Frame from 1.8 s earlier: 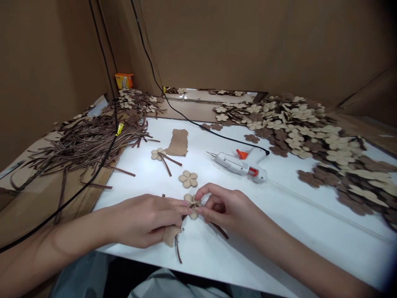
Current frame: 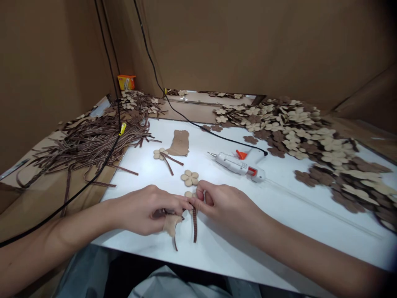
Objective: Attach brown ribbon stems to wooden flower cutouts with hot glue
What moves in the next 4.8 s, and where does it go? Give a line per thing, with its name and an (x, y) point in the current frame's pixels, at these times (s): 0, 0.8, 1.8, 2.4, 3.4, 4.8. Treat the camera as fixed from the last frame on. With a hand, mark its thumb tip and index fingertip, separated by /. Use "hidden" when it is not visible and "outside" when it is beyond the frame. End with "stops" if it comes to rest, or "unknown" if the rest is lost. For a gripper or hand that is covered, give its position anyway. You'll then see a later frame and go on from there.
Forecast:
folded brown ribbon: (195, 222) (193, 221) (206, 192) (205, 194) (207, 204) (189, 215)
left hand: (173, 220)/(182, 224) (173, 223)/(182, 224) (174, 219)/(183, 223) (168, 215)/(182, 220) (179, 213)/(191, 215) (174, 211)/(187, 212)
right hand: (192, 197)/(201, 203) (193, 197)/(199, 199) (196, 194)/(198, 197) (202, 196)/(202, 198) (205, 206)/(202, 209) (205, 224)/(194, 203)

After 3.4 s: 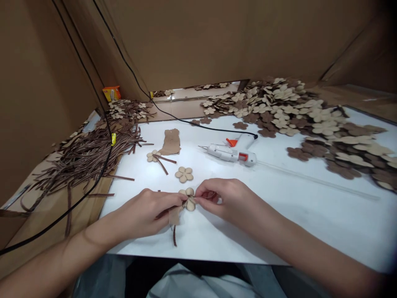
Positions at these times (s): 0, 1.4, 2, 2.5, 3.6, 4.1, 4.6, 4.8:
folded brown ribbon: (201, 197) (183, 211) (184, 210) (183, 216) (185, 219) stops
left hand: (175, 210)/(187, 210) (169, 209)/(182, 208) (170, 223)/(177, 225) (175, 220)/(181, 217) (169, 219)/(180, 218) (169, 219)/(181, 218) (171, 220)/(178, 219) (173, 221)/(180, 219)
right hand: (199, 199)/(197, 202) (198, 216)/(186, 198) (201, 218)/(179, 196) (201, 219)/(180, 198) (201, 198)/(180, 186) (208, 190)/(189, 199) (202, 196)/(188, 201) (206, 196)/(190, 201)

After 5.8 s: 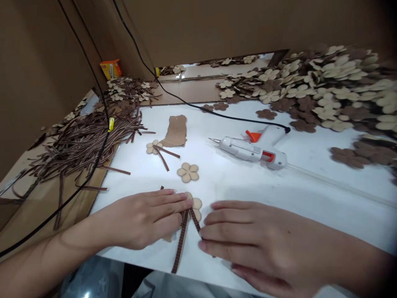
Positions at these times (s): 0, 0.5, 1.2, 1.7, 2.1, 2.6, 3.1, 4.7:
folded brown ribbon: (189, 230) (190, 234) (190, 235) (189, 238) (190, 243) (189, 241) (189, 241) (187, 250)
folded brown ribbon: hidden (170, 259) (168, 262) (168, 263) (170, 271) (169, 266) (173, 265) (169, 227)
left hand: (171, 224)/(181, 220) (174, 225)/(177, 223) (173, 226)/(180, 219) (174, 228)/(183, 219) (172, 232)/(177, 228) (172, 231)/(193, 218) (170, 233)/(188, 223) (165, 216)/(178, 230)
right hand: (233, 264)/(202, 250) (247, 287)/(202, 256) (256, 293)/(209, 269) (260, 293)/(207, 271) (258, 292)/(205, 271) (262, 292)/(204, 273) (256, 292)/(203, 270) (183, 229)/(185, 231)

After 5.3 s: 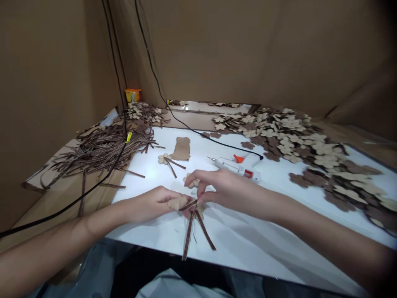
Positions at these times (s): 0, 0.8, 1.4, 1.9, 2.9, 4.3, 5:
folded brown ribbon: (189, 205) (180, 195) (181, 196) (177, 183) (175, 177) (167, 179) (165, 175)
left hand: (189, 202)/(196, 217) (188, 195)/(195, 202) (189, 196)/(195, 202) (185, 183)/(189, 184) (182, 184)/(184, 175) (176, 171)/(172, 172) (177, 166)/(173, 173)
right hand: (198, 197)/(187, 188) (183, 179)/(186, 181) (187, 179)/(184, 181) (182, 167)/(182, 170) (179, 163)/(178, 167) (179, 166)/(174, 170) (176, 164)/(173, 168)

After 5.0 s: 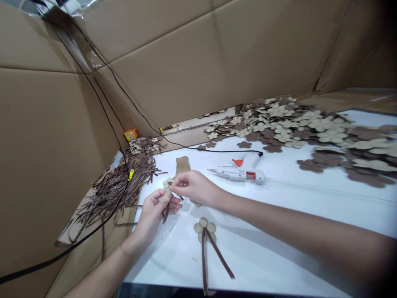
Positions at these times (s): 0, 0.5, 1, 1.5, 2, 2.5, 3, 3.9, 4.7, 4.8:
folded brown ribbon: (167, 203) (165, 214) (166, 217) (169, 222) (180, 212) stops
left hand: (174, 192)/(173, 198) (174, 196)/(174, 202) (176, 198)/(175, 205) (183, 204)/(181, 212) (193, 206)/(190, 208) (195, 204)/(191, 208) (196, 201)/(187, 212) (197, 206)/(187, 212) stops
right hand: (173, 189)/(173, 193) (215, 200)/(180, 185) (203, 206)/(183, 189) (207, 201)/(201, 196) (195, 195)/(197, 200) (195, 199)/(196, 203) (198, 198)/(198, 203) (201, 203)/(200, 204) (201, 205)/(204, 204) (201, 203)/(204, 202)

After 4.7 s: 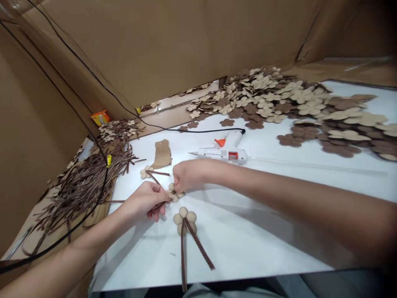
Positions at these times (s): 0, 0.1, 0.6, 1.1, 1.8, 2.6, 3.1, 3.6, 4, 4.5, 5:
folded brown ribbon: (159, 206) (159, 205) (159, 204) (159, 203) (160, 204) (160, 204) (162, 198) (164, 196) (165, 197) (165, 198) (159, 199)
left hand: (176, 196)/(165, 202) (175, 196)/(165, 202) (172, 197)/(166, 201) (170, 198)/(166, 202) (176, 198)/(166, 201) (174, 197)/(168, 202) (175, 196)/(167, 202) (170, 199)/(164, 203) (170, 201)/(164, 205) (166, 207)/(163, 205) (168, 203)/(165, 205)
right hand: (180, 193)/(183, 192) (180, 191)/(183, 190) (173, 194)/(184, 190) (179, 192)/(180, 190) (180, 195)/(183, 191) (176, 192)/(179, 189) (176, 198)/(168, 187) (170, 194)/(166, 180) (172, 195)/(168, 182) (172, 198)/(167, 183) (171, 195)/(166, 181)

